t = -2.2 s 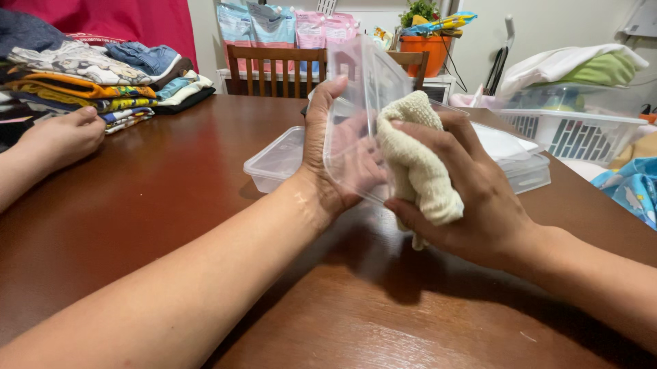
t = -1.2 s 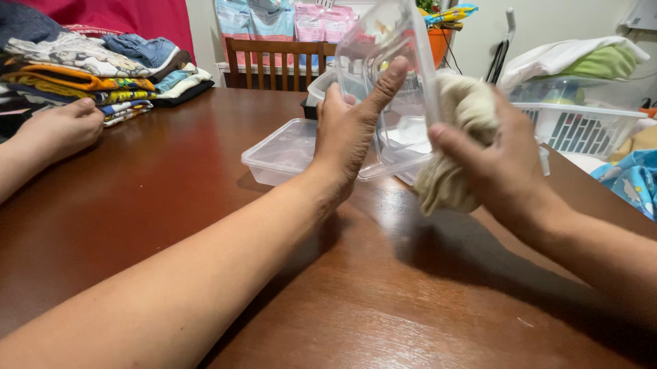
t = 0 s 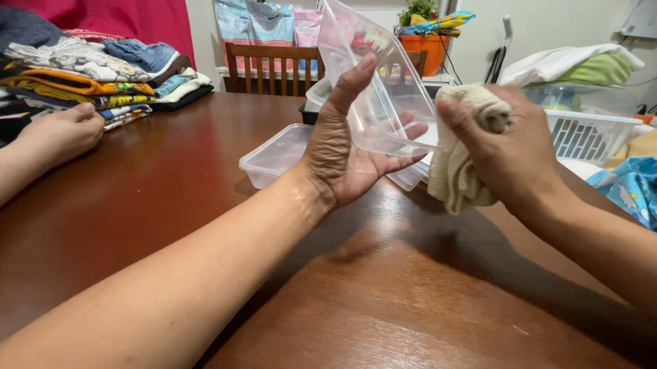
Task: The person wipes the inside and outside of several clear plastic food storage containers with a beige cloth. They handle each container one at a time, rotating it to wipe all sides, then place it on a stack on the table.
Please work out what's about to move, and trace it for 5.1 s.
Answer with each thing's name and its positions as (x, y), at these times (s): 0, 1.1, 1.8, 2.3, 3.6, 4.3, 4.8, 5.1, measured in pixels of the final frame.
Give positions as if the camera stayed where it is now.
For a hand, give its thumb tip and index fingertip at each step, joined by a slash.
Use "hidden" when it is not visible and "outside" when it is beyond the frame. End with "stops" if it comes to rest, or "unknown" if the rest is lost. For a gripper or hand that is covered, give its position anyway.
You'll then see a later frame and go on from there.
clear plastic food container: (377, 80) (443, 131) (398, 94) (393, 80) (402, 80) (444, 104) (453, 114) (447, 101)
beige cloth: (464, 144) (473, 125) (432, 177) (443, 188) (450, 186) (498, 143) (525, 111) (492, 153)
left hand: (360, 74)/(386, 72) (464, 143)/(466, 143) (435, 101)/(427, 93) (429, 100)/(403, 82) (438, 94)/(411, 76) (465, 134)/(416, 66) (473, 155)/(439, 93) (461, 133)/(442, 82)
right hand: (442, 108)/(449, 115) (463, 125)/(462, 104) (416, 174)/(410, 155) (420, 152)/(412, 151) (421, 147)/(409, 151) (478, 114)/(473, 94) (501, 74)/(497, 66) (468, 112)/(458, 113)

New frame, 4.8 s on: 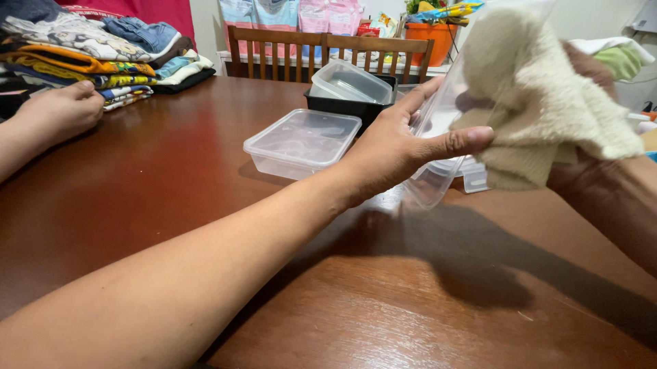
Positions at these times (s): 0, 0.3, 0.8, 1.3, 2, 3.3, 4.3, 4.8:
clear plastic food container: (467, 103) (462, 88) (449, 78) (465, 110) (438, 160) (436, 194) (433, 177) (426, 176)
beige cloth: (539, 103) (502, 145) (485, 164) (535, 98) (487, 110) (458, 151) (484, 193) (478, 212)
left hand: (489, 144)/(452, 81) (480, 119)/(456, 69) (457, 79)/(449, 89) (480, 117)/(463, 98) (439, 90)/(483, 140) (421, 108)/(462, 169) (423, 102)/(469, 162) (425, 96)/(467, 168)
right hand: (516, 63)/(511, 55) (480, 102)/(469, 104) (481, 112)/(447, 123) (565, 45)/(514, 49) (479, 97)/(474, 66) (468, 164)/(440, 137) (448, 182)/(434, 172) (446, 200)/(422, 187)

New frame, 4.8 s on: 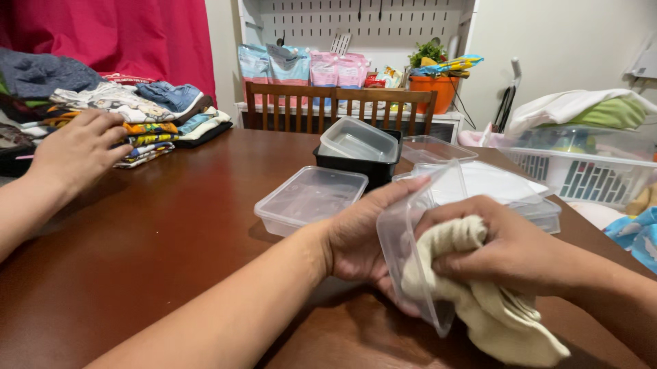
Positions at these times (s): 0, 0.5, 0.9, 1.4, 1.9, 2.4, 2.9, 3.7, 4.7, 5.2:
clear plastic food container: (423, 246) (420, 202) (412, 180) (440, 214) (440, 221) (429, 184) (432, 217) (445, 212) (398, 151) (433, 213)
beige cloth: (474, 285) (481, 191) (453, 217) (452, 213) (476, 179) (434, 236) (460, 216) (470, 216) (457, 231) (463, 218)
left hand: (417, 174)/(462, 238) (394, 140)/(432, 172) (391, 136)/(450, 163) (413, 156)/(465, 212) (433, 171)/(480, 219) (408, 158)/(457, 199) (419, 159)/(473, 214) (451, 185)/(463, 215) (391, 139)/(419, 152) (423, 157)/(470, 199)
right hand: (443, 271)/(420, 258) (474, 174)/(469, 148) (427, 229)/(436, 187) (423, 228)/(431, 189) (463, 167)/(475, 143) (419, 240)/(416, 213) (435, 214)/(434, 181) (446, 193)/(446, 200) (440, 198)/(421, 191) (434, 210)/(433, 180)

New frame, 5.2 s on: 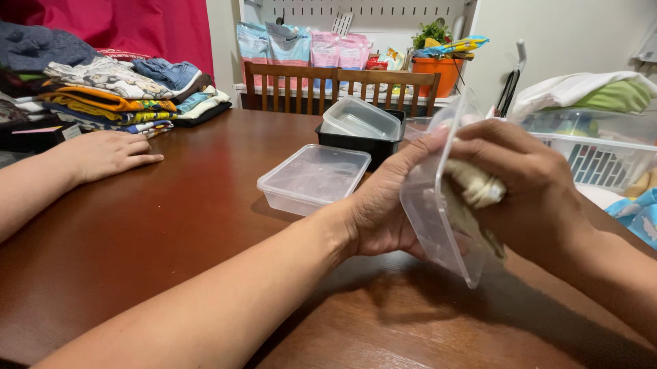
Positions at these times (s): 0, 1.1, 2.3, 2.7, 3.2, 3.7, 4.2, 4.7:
clear plastic food container: (441, 190) (427, 169) (444, 163) (435, 133) (426, 131) (453, 192) (471, 184) (440, 141)
beige cloth: (472, 195) (453, 223) (465, 210) (469, 224) (468, 211) (480, 169) (491, 185) (472, 233)
left hand: (435, 130)/(478, 177) (427, 127)/(452, 168) (457, 138)/(457, 173) (444, 116)/(452, 128) (430, 116)/(444, 136) (466, 143)/(482, 167) (484, 162)/(481, 184) (456, 123)/(456, 131)
right hand: (443, 187)/(443, 155) (426, 219)/(417, 191) (448, 177)/(444, 185) (434, 184)/(423, 189) (451, 177)/(437, 161) (464, 167)/(463, 142) (471, 156)/(468, 158) (435, 200)/(430, 205)

